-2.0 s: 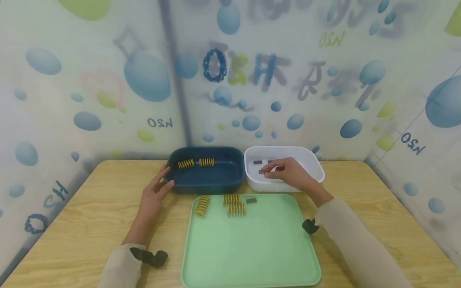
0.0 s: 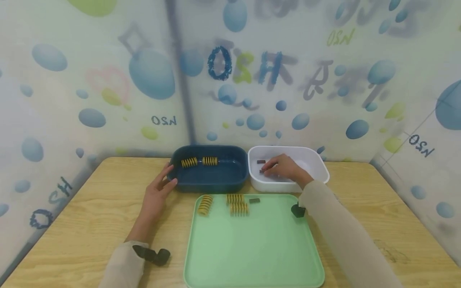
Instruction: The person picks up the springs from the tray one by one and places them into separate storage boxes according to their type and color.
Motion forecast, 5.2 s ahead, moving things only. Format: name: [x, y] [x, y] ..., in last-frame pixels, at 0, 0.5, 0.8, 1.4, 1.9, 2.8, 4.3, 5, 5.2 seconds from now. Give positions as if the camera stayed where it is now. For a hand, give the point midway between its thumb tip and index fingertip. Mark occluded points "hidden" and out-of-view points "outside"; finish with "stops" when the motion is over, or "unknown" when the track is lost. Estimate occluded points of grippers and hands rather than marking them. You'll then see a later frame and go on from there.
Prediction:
right hand: [261, 172] [261, 173] [261, 172] [260, 173] [260, 171] [260, 164] [245, 194] [240, 203] [240, 205]

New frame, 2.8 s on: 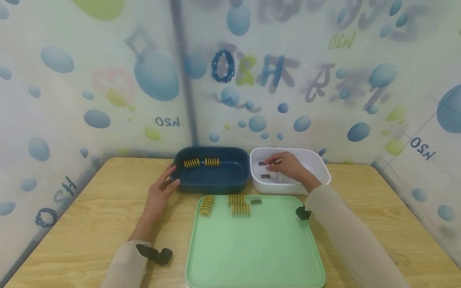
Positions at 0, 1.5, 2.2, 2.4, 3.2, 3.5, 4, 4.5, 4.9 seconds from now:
yellow coil spring: [241, 210] [241, 210] [241, 210] [240, 209] [241, 214] [241, 216] [241, 220] stops
right hand: [262, 166] [247, 195] [242, 203] [242, 206] [241, 214] [239, 216] [239, 219] stops

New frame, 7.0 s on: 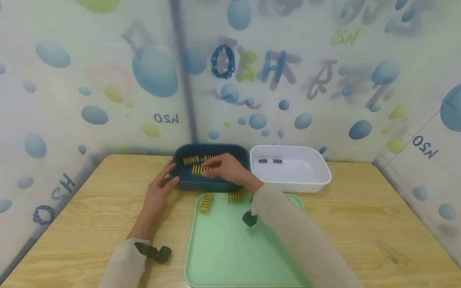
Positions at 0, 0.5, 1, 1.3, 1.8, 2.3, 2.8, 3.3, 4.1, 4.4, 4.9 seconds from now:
right hand: [197, 171] [193, 172] [192, 174] [192, 176] [192, 174] [193, 171] [195, 167] [205, 156] [232, 171] [239, 176] [251, 191]

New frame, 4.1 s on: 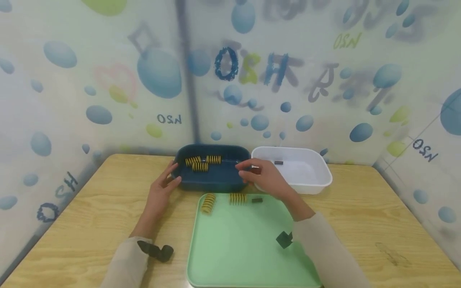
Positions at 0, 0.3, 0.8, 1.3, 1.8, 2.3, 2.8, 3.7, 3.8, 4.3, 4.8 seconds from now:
small dark spring: [257, 200] [257, 200] [257, 200] [257, 200] [257, 202] [258, 206] [258, 207] [258, 208] [258, 208] [259, 203] [264, 192]
right hand: [234, 171] [241, 176] [253, 192] [256, 199] [253, 203] [253, 207] [253, 210] [253, 209] [253, 208] [255, 205] [261, 194]

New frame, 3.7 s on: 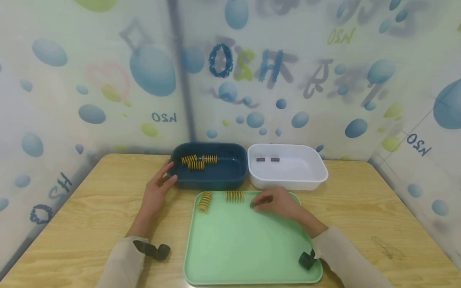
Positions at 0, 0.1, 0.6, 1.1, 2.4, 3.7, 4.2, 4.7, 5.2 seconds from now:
small dark spring: [254, 206] [254, 205] [255, 200] [260, 189] [267, 163] [261, 160] [260, 159] [261, 161] [260, 164]
right hand: [250, 206] [250, 206] [251, 202] [257, 191] [263, 164] [258, 158] [257, 160] [257, 163] [257, 165]

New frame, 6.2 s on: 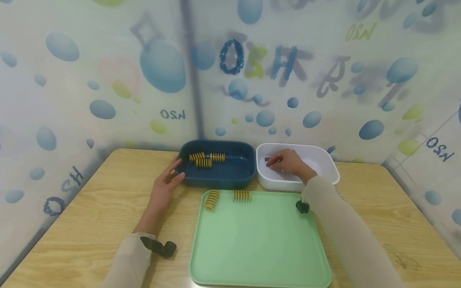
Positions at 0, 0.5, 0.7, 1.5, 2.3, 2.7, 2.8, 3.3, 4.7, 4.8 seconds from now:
right hand: [266, 165] [268, 161] [270, 158] [249, 182] [242, 193] [241, 195] [241, 196] [240, 198] [238, 204] [238, 205]

